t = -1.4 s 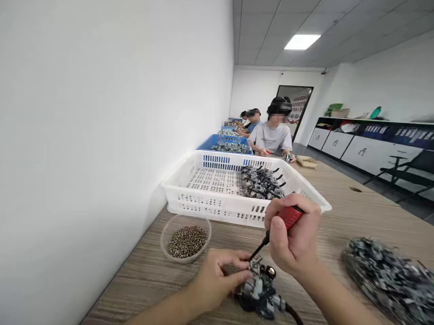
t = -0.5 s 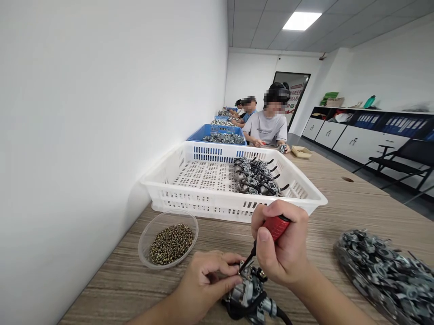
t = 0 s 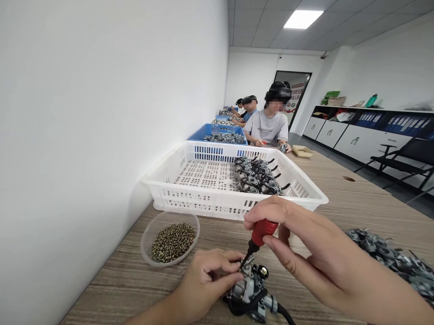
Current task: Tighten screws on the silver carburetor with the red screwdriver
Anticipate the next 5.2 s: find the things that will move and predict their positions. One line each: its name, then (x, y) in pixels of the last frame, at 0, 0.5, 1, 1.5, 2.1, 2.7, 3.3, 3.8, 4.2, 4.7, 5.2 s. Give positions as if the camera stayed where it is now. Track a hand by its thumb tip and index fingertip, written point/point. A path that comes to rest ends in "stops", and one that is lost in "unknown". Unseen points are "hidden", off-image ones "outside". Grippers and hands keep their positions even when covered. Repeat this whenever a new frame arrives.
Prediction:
red-handled screwdriver: (258, 237) (268, 237) (265, 238) (263, 235) (267, 237) (265, 238) (267, 237) (269, 242) (265, 240) (264, 237) (261, 237)
left hand: (244, 278)/(244, 278) (243, 277)/(243, 277) (245, 278)/(244, 278) (243, 278)/(243, 278) (243, 279)/(243, 279) (242, 278)/(239, 271) (241, 277)/(239, 272) (241, 278)/(239, 271) (241, 277)/(238, 269) (241, 278)/(239, 265) (241, 278)/(239, 272)
right hand: (270, 240)/(248, 228) (274, 237)/(266, 234) (266, 243)/(267, 239) (257, 228)/(258, 225) (254, 234)/(260, 229) (249, 237)/(264, 231) (254, 235)/(268, 230) (254, 239)/(272, 239) (260, 246)/(262, 238) (265, 239)/(258, 233) (243, 246)/(252, 223)

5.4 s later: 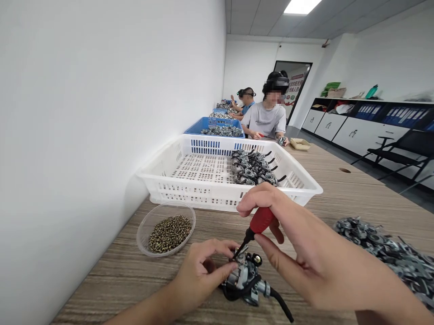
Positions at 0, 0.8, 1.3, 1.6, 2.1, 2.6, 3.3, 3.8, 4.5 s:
red-handled screwdriver: (256, 227) (256, 233) (258, 231) (272, 225) (275, 222) (272, 224) (271, 220) stops
left hand: (235, 266)/(233, 262) (235, 266)/(233, 260) (234, 266)/(236, 252) (234, 268)/(234, 260) (233, 266)/(232, 266) stops
right hand: (262, 241)/(244, 220) (244, 240)/(252, 232) (253, 238)/(249, 229) (258, 231)/(266, 219) (262, 227)/(265, 211) (260, 228)/(261, 211) (259, 225)/(263, 209) (261, 225)/(262, 208) (263, 223)/(265, 212)

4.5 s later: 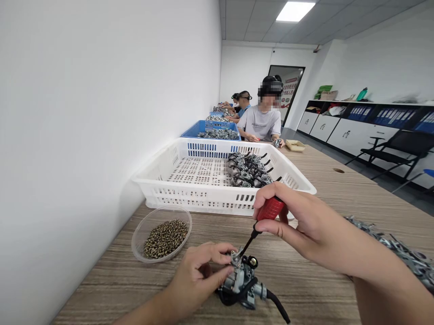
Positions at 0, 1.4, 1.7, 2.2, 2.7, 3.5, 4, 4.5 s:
red-handled screwdriver: (262, 219) (265, 217) (267, 217) (260, 222) (260, 223) (258, 229) (251, 226) (251, 230)
left hand: (230, 269)/(228, 270) (232, 270)/(229, 268) (231, 270)/(229, 269) (230, 269)/(229, 266) (229, 268)/(228, 263) (235, 281)/(232, 261) (239, 284)/(230, 264) (239, 289)/(231, 254)
right hand: (256, 225)/(258, 214) (262, 217)/(263, 214) (263, 218)/(264, 214) (245, 223)/(259, 216) (246, 223)/(251, 210) (257, 231)/(253, 226) (249, 229)/(242, 218) (245, 231)/(241, 223)

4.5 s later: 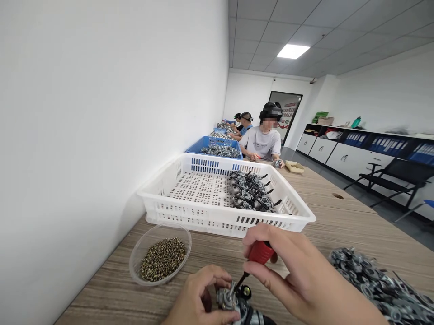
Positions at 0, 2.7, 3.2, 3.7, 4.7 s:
red-handled screwdriver: (254, 259) (265, 263) (265, 271) (260, 273) (256, 257)
silver carburetor with black hose: (237, 308) hidden hidden (232, 301) (237, 321)
right hand: (248, 259)/(245, 250) (261, 267)/(262, 260) (267, 274)/(265, 269) (264, 269)/(263, 272) (247, 253)/(253, 251)

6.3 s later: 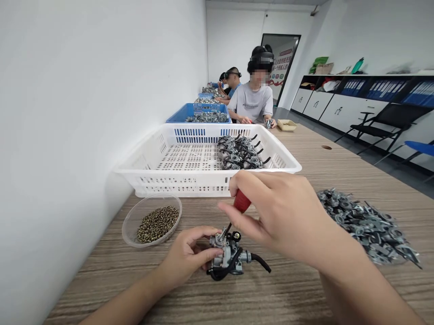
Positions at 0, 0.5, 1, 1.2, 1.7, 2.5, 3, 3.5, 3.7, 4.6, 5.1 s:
right hand: (226, 204)/(239, 203) (224, 203)/(245, 205) (227, 199)/(241, 199) (242, 208)/(236, 202) (232, 216)/(235, 205) (232, 213)/(235, 206) (246, 216)/(236, 215) (230, 214)/(243, 208) (251, 213)/(243, 212) (232, 211)/(237, 208) (255, 222)/(241, 224)

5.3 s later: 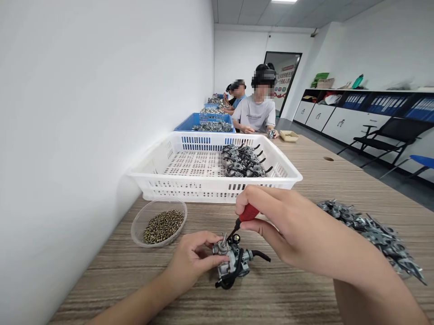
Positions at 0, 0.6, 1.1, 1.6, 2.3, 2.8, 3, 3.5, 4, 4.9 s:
left hand: (228, 258)/(222, 244) (230, 263)/(217, 253) (231, 266)/(216, 258) (230, 262)/(216, 255) (228, 256)/(220, 250) (229, 256)/(221, 249) (229, 255)/(222, 249) (227, 255)/(224, 245) (225, 248)/(229, 230) (224, 247)/(230, 233)
right hand: (251, 218)/(243, 221) (235, 223)/(250, 222) (240, 210)/(250, 220) (252, 227)/(251, 233) (241, 220)/(241, 223) (265, 227)/(241, 229) (256, 225)/(241, 232) (251, 221)/(243, 233) (253, 222)/(248, 228) (248, 215)/(245, 217)

